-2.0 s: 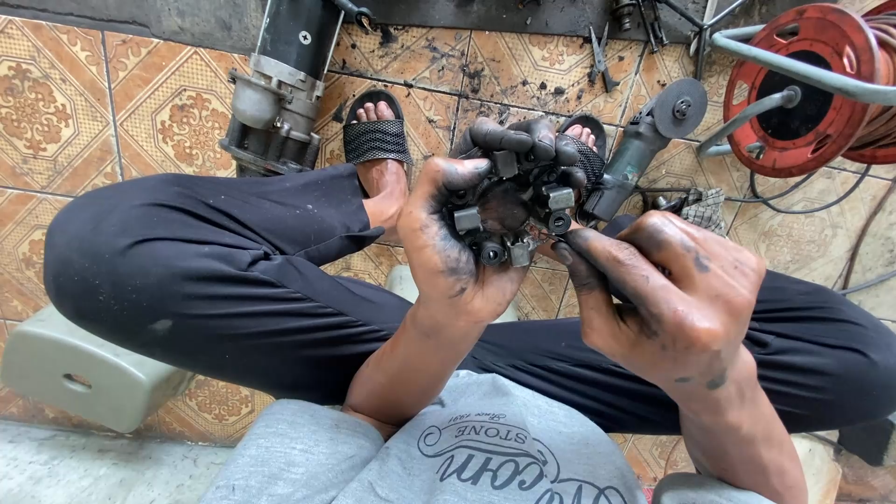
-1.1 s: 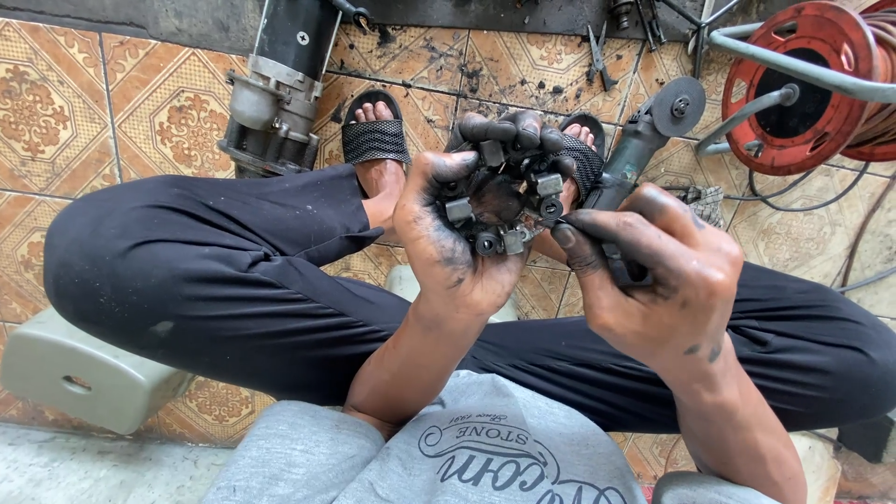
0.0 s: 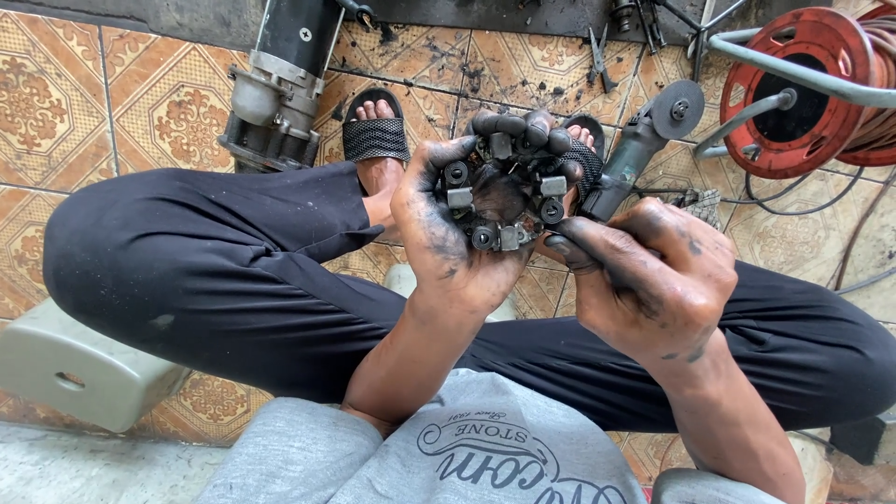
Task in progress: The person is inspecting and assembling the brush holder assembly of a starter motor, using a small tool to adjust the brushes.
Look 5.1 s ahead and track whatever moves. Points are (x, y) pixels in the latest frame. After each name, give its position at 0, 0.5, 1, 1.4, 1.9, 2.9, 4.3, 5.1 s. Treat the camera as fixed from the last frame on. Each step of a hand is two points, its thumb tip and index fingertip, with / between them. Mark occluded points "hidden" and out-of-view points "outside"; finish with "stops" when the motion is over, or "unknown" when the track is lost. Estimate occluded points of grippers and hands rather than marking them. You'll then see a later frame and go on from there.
black ring-shaped brush holder assembly: (503, 193) (505, 194) (503, 200) (494, 197) (507, 208) (511, 223) (506, 215) (492, 204)
small black-handled blade tool: (599, 262) (599, 258) (598, 257) (607, 257) (600, 272) (605, 267) (608, 258) (604, 244)
left hand: (467, 145)/(491, 132) (470, 151)/(507, 126) (465, 155)/(484, 133) (446, 151)/(475, 132) (464, 171)/(497, 153) (466, 206)/(499, 194) (462, 205)/(495, 188) (454, 196)/(482, 179)
right hand: (580, 231)/(570, 225) (608, 238)/(567, 228) (569, 230)/(562, 228) (573, 233)/(579, 221) (561, 231)/(575, 222) (564, 239)/(579, 231) (560, 227)/(575, 219) (567, 229)/(585, 212)

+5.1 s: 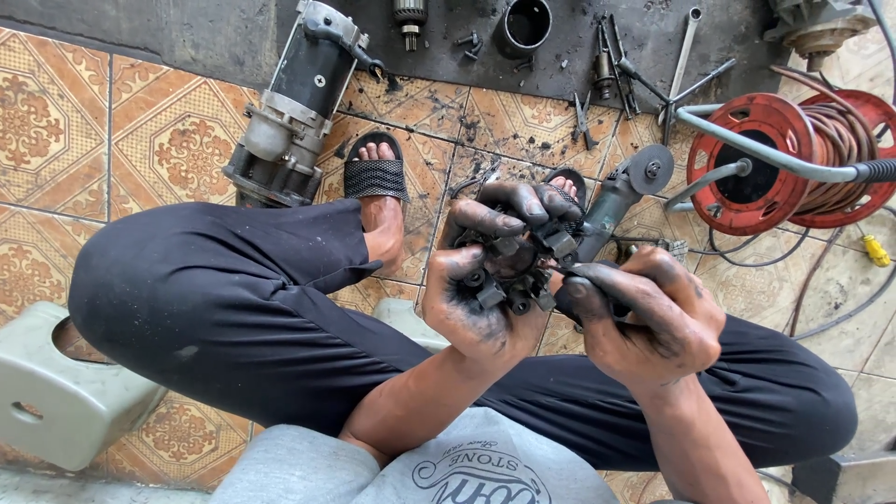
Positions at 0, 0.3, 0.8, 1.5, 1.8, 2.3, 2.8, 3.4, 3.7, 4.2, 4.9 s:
black ring-shaped brush holder assembly: (515, 260) (520, 263) (523, 260) (520, 252) (520, 254) (514, 248) (551, 206) (544, 190) (511, 209) (510, 213) (513, 226)
small black-handled blade tool: (605, 297) (601, 303) (597, 304) (595, 298) (600, 300) (604, 292) (678, 251) (719, 213) (651, 198) (619, 259) (602, 281)
left hand: (481, 251)/(509, 240) (486, 262)/(513, 250) (484, 258)/(513, 246) (485, 248)/(512, 232) (485, 254)/(511, 240) (469, 246)/(499, 209) (500, 226)/(515, 211) (481, 138)/(553, 106) (469, 159)/(530, 128) (469, 158)/(539, 159) (502, 193)/(544, 173)
right hand: (573, 282)/(587, 268) (565, 275)/(578, 271) (568, 272)/(578, 270) (567, 267)/(575, 265) (562, 271)/(577, 265) (571, 275)/(581, 268) (649, 233)/(639, 219) (677, 191)/(665, 174) (600, 195)/(607, 181) (574, 238)/(586, 233) (557, 267)/(586, 260)

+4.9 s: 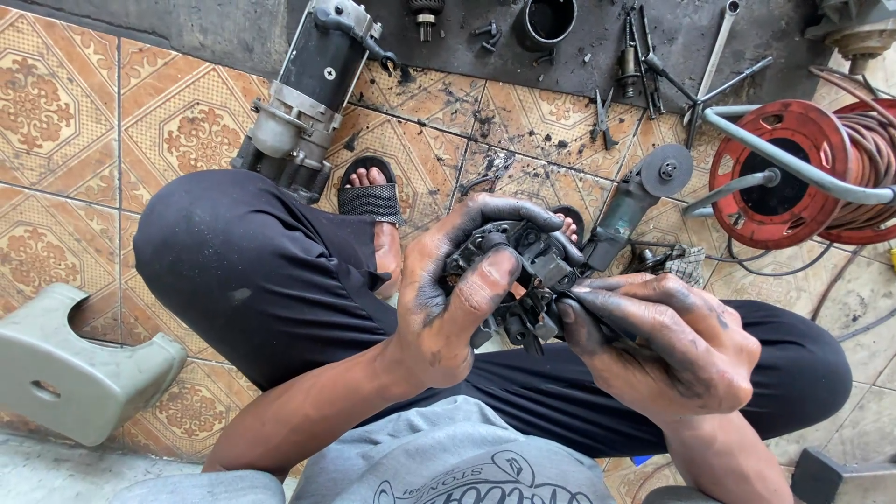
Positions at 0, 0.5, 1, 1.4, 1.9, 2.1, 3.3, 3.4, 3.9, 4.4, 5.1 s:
small black-handled blade tool: (605, 322) (577, 322) (575, 320) (575, 322) (570, 324) (571, 325) (607, 325) (609, 328) (609, 331) (603, 335) (605, 325)
left hand: (505, 252)/(550, 222) (509, 256)/(547, 224) (511, 259)/(550, 223) (509, 267)/(550, 221) (512, 274)/(549, 226) (516, 279)/(549, 228) (517, 286)/(546, 224) (515, 285)/(548, 225) (514, 273)/(552, 227) (522, 276)/(559, 228) (515, 256)/(552, 222)
right hand: (561, 303)/(590, 299) (563, 308)/(571, 304) (595, 313)/(582, 311) (582, 309)/(583, 312) (582, 318)/(576, 313) (589, 317)/(576, 309) (572, 295)/(590, 287) (576, 294)/(593, 290) (569, 301)/(587, 299) (578, 299)/(591, 299) (575, 286)/(583, 282)

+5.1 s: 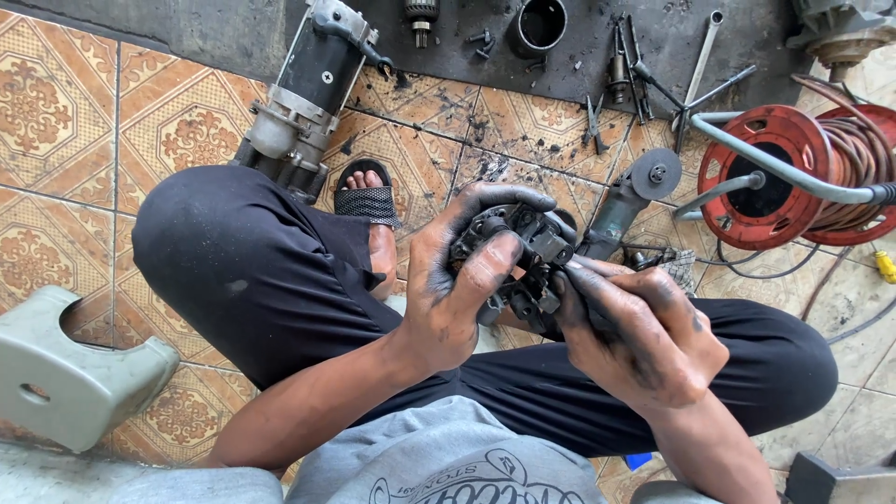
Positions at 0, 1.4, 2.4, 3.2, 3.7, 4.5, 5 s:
small black-handled blade tool: (596, 311) (599, 312) (603, 316) (616, 316) (613, 304) (611, 302) (605, 302)
left hand: (509, 236)/(544, 207) (513, 238)/(547, 208) (524, 255)/(557, 215) (522, 270)/(556, 216) (516, 271)/(551, 214) (526, 270)/(552, 214) (534, 284)/(554, 224)
right hand: (567, 274)/(574, 269) (571, 276)/(577, 272) (569, 287)/(579, 282) (575, 286)/(592, 282) (562, 281)/(587, 276) (557, 275)/(579, 272) (562, 270)/(576, 267)

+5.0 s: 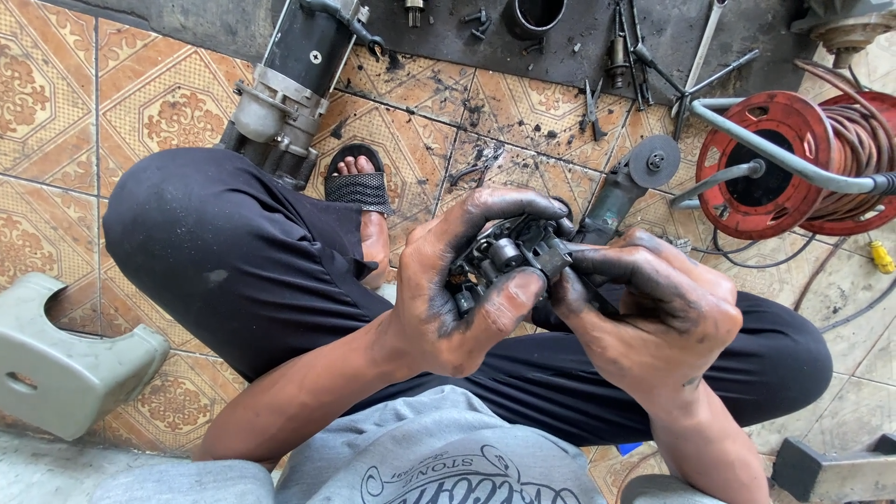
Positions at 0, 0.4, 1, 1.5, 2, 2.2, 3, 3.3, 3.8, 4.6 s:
black ring-shaped brush holder assembly: (510, 265) (507, 249) (504, 251) (501, 248) (499, 240) (500, 248) (504, 245) (502, 244) (497, 247) (498, 251)
small black-handled blade tool: (602, 294) (630, 276) (625, 269) (612, 278) (599, 262) (600, 272) (603, 269) (607, 269) (599, 280) (600, 281)
left hand: (528, 277)/(550, 212) (478, 222)/(488, 174) (472, 213)/(498, 187) (468, 224)/(486, 192) (472, 200)/(487, 171) (478, 200)/(519, 199) (480, 193)/(518, 195) (480, 191)/(513, 188) (469, 194)/(503, 199) (473, 198)/(512, 201)
right hand: (558, 260)/(573, 257) (606, 264)/(624, 248) (587, 241)/(607, 234) (562, 256)/(583, 251) (543, 238)/(558, 249) (549, 255)/(562, 256) (550, 254)/(561, 247) (555, 255)/(561, 251) (552, 263)/(559, 265) (552, 266)/(560, 273)

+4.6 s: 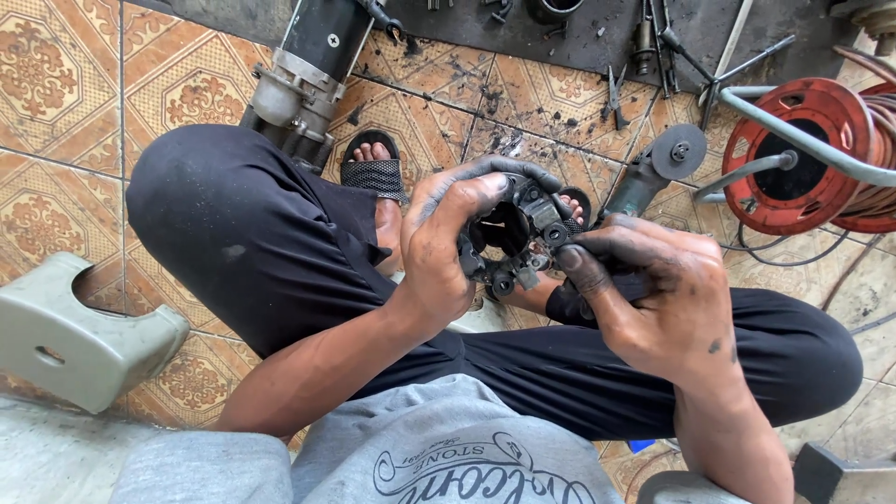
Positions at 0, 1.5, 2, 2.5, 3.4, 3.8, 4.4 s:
left hand: (487, 179)/(527, 183) (494, 172)/(540, 171) (491, 182)/(514, 178) (487, 191)/(523, 177) (494, 196)/(524, 177) (503, 172)/(549, 179) (496, 197)/(521, 183)

